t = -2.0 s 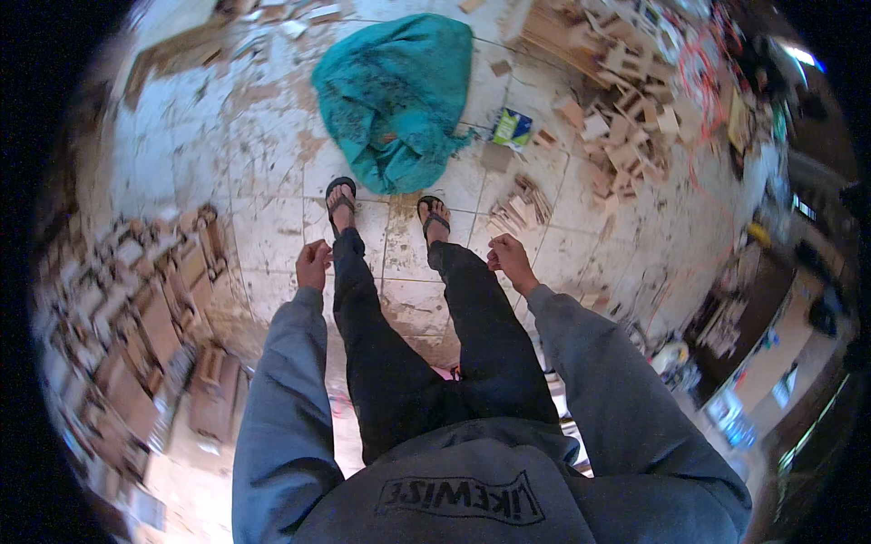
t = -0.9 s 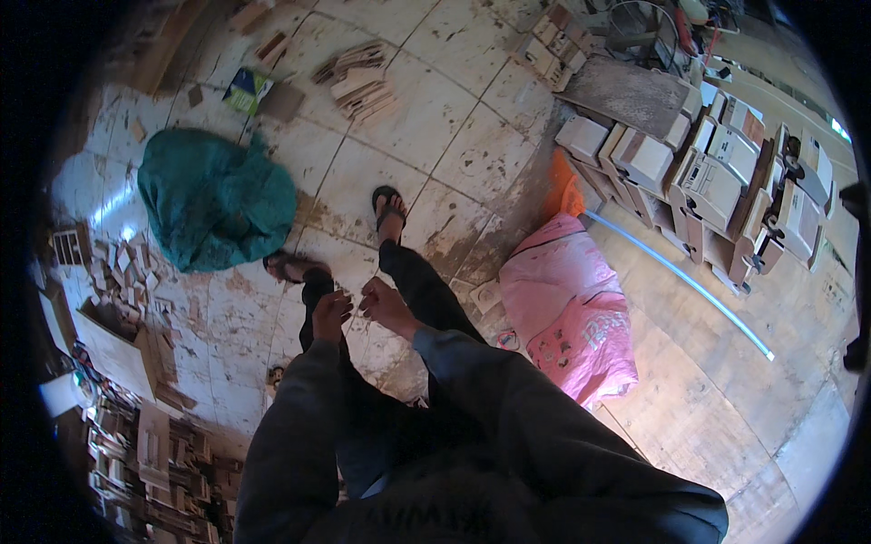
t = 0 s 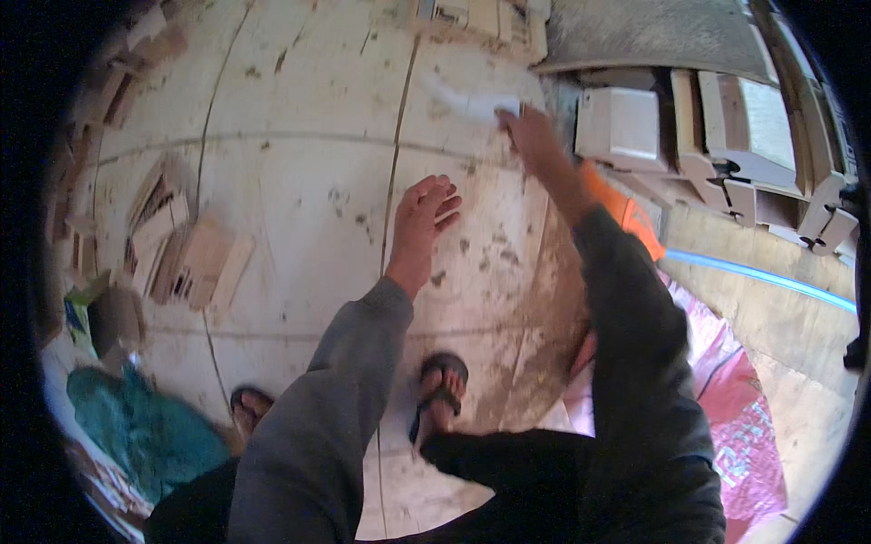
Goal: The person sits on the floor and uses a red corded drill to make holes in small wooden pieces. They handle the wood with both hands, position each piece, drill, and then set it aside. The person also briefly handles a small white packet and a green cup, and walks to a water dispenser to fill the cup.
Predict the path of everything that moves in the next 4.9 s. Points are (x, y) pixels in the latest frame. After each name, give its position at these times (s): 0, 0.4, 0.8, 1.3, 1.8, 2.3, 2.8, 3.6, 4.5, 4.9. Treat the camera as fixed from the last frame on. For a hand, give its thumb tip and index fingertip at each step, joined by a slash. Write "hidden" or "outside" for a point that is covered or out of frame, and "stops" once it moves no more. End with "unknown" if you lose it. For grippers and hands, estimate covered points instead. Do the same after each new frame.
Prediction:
white folded paper: (476, 103) (481, 176) (483, 232) (478, 233) (486, 240) (514, 234) (519, 243) (487, 256) hidden (98, 192)
bundle of flat wooden pieces: (184, 245) (184, 245) (184, 245) (184, 245) (184, 245) (184, 245) (184, 245) (184, 245) (184, 245) (197, 217)
left hand: (448, 187)/(451, 185) (471, 156)/(486, 165) (481, 214)/(487, 221) (500, 244)/(500, 243) (498, 237)/(495, 231) (502, 250)/(510, 242) (515, 270)/(511, 271) (491, 247)/(489, 247) (88, 157)/(94, 150) (161, 194)/(161, 176)
right hand: (495, 111)/(502, 119) (528, 213)/(524, 215) (541, 258)/(540, 238) (506, 261)/(522, 239) (522, 272)/(509, 254) (524, 275)/(518, 274) (537, 271)/(531, 262) (507, 281)/(508, 264) (276, 271)/(303, 247) (204, 231)/(259, 229)

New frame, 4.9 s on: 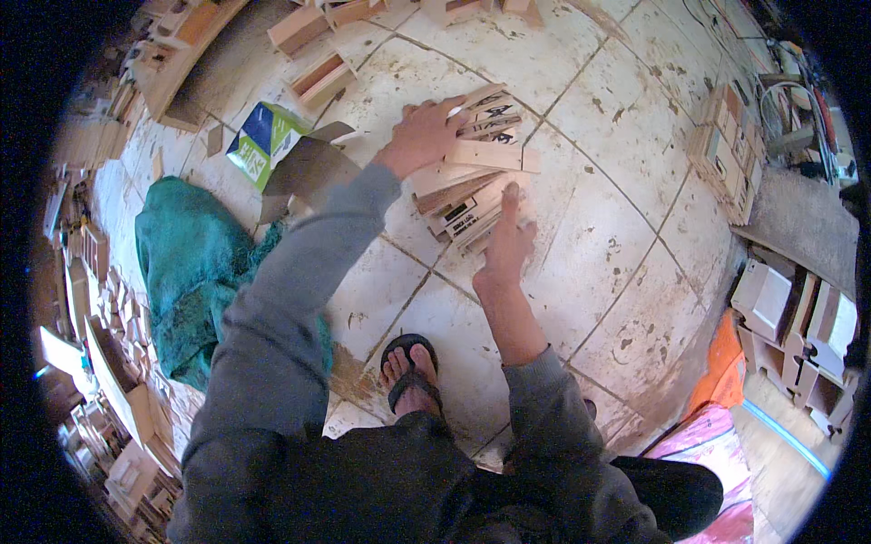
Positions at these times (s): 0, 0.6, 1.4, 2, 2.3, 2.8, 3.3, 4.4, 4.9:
white folded paper: (441, 59) (443, 166) (372, 255) hidden hidden hidden hidden hidden hidden
bundle of flat wooden pieces: (476, 166) (484, 185) (462, 242) hidden hidden hidden hidden hidden hidden
left hand: (454, 119)/(453, 103) (483, 176)/(450, 156) (439, 259)/(376, 228) unknown
right hand: (508, 188)/(522, 219) (511, 179)/(493, 184) (559, 244)/(506, 244) unknown

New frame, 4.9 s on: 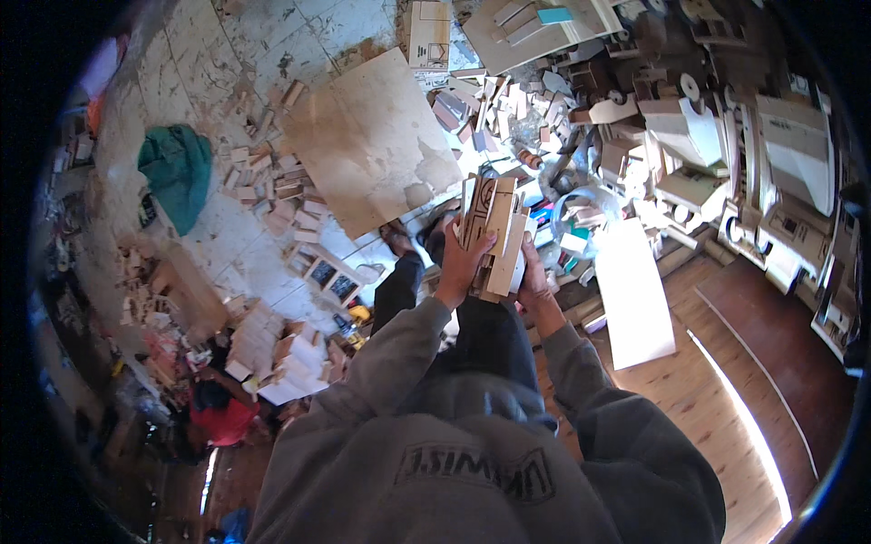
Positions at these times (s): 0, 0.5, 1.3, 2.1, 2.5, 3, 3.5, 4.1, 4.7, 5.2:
white folded paper: hidden hidden hidden (454, 159) (415, 204) (372, 259) (373, 269) (408, 260) (377, 273) (311, 280)
bundle of flat wooden pieces: (493, 234) (492, 169) (527, 127) (517, 131) stops
left hand: (492, 233)/(467, 217) (490, 163)/(479, 159) (519, 113)/(521, 113) (448, 139)/(457, 141) (404, 192)/(417, 188) (362, 256)/(367, 247) (366, 271)/(371, 260) (410, 264)/(413, 264) (382, 266)/(384, 270) (319, 275)/(316, 280)
right hand: (527, 231)/(503, 229) (514, 166)/(497, 167) (545, 123)/(528, 120) (482, 164)/(482, 161) (421, 203)/(419, 204) (381, 262)/(377, 256) (383, 278)/(381, 270) (412, 269)/(416, 269) (442, 243)/(446, 229) (450, 209)/(452, 206)

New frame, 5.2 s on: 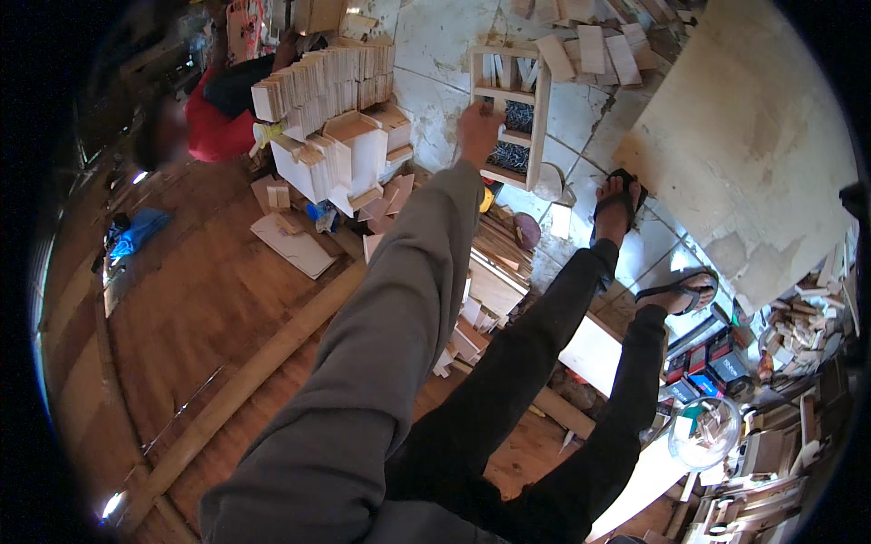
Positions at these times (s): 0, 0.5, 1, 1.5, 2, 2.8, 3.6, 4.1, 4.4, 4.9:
white folded paper: (487, 107) (489, 64) (507, 73) hidden hidden hidden hidden hidden hidden hidden
left hand: (504, 116)/(492, 114) (493, 68)/(480, 63) (584, 270)/(578, 263) (197, 83)/(226, 48) outside/(168, 521) unknown
right hand: (697, 277)/(694, 267) (685, 296)/(680, 284) (685, 277)/(679, 259) unknown

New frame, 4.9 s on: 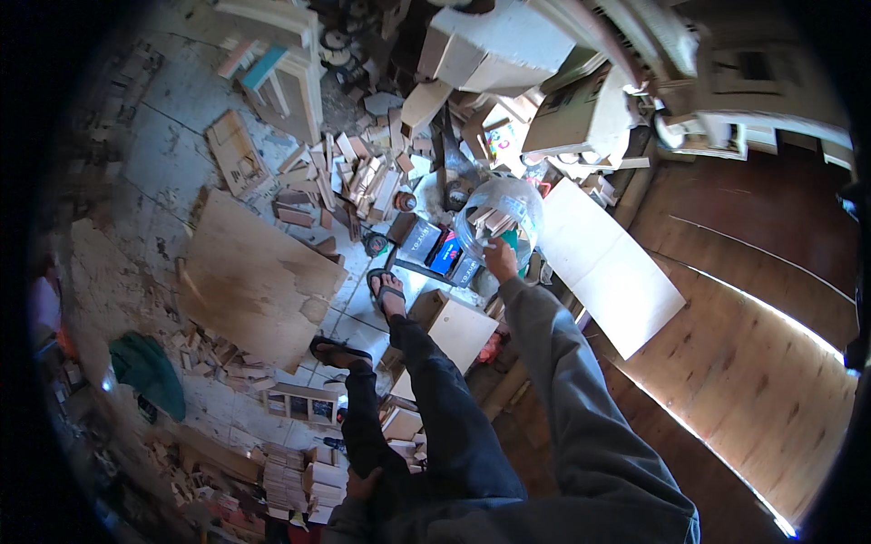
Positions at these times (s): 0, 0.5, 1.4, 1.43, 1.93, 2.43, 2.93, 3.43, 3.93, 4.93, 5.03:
green plastic cup: (509, 241) (510, 242) (500, 257) (499, 261) (329, 293) (258, 332) (328, 476) (343, 484) (215, 495) (102, 452) (94, 456)
small white and orange packet: (501, 139) (501, 139) (501, 139) (501, 139) (512, 148) (556, 149) (381, 471) outside (130, 441) hidden (49, 349)
left hand: (381, 471)/(354, 465) (370, 471)/(349, 468) (365, 453)/(336, 439) (369, 440)/(343, 426) (354, 298)/(322, 293) (275, 325)/(255, 336) (342, 470)/(328, 473) (349, 480)/(345, 484) (209, 493)/(216, 490) (94, 449)/(102, 448) (88, 454)/(96, 453)
right hand: (488, 245)/(491, 238) (499, 242)/(520, 240) (495, 270)/(520, 256) (492, 274)/(515, 261) (497, 170)/(515, 147) (548, 154)/(556, 139) (390, 484)/(370, 458) outside (125, 450)/(128, 437) unknown

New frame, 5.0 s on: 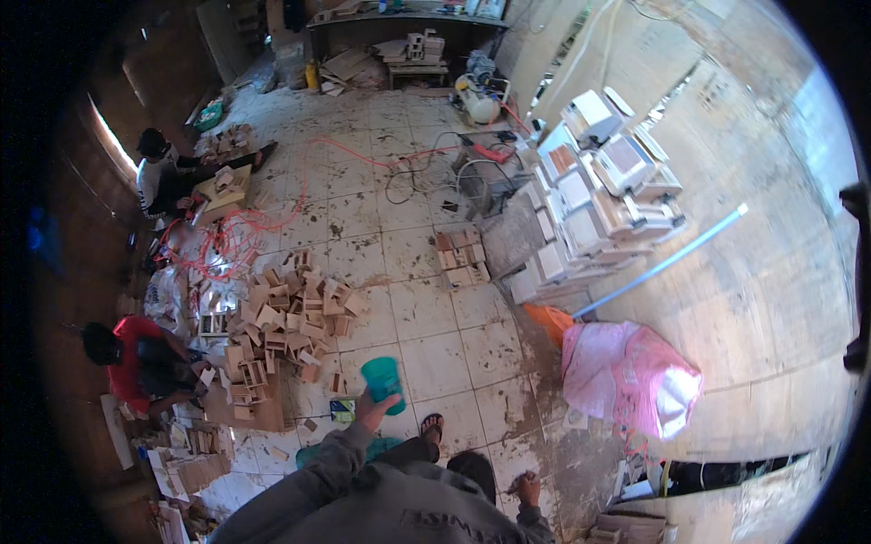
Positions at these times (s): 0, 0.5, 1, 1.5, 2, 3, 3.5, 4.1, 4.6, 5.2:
green plastic cup: (384, 384) (338, 278) (342, 100) (387, 54) (434, 23) (485, 15) stops
small white and orange packet: (520, 483) (440, 297) (373, 126) (397, 83) (392, 68) (461, 18) (475, 18) stops
left hand: (394, 399)/(383, 380) (352, 283)/(340, 277) (337, 96)/(350, 101) (389, 56)/(386, 56) (399, 45)/(398, 42) (467, 1)/(468, 2) (484, 6)/(487, 2) stops
right hand: (518, 474)/(517, 469) (487, 313)/(490, 313) (378, 97)/(378, 98) (392, 54)/(398, 53) (429, 24)/(438, 23) (480, 15)/(491, 15) stops

